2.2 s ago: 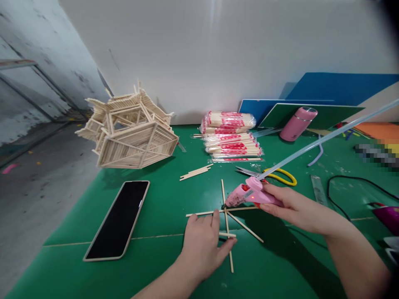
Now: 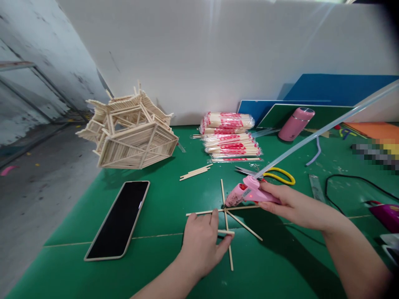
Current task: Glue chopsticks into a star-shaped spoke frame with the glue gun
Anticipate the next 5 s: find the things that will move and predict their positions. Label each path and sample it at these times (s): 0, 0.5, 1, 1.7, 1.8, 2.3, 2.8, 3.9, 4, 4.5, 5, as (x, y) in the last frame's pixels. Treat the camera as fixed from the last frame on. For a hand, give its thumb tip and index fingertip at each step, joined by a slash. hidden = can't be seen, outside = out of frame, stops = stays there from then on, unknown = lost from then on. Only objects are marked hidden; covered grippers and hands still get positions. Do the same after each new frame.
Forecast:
pink hot glue gun: (249, 190) (243, 181) (231, 174) (224, 175) (224, 176) (223, 176) stops
right hand: (261, 204)/(251, 192) (256, 193)/(243, 179) (245, 181)/(239, 180) (240, 181)/(235, 179) (239, 181)/(235, 179) (239, 181)/(238, 179) (238, 180)/(238, 179) stops

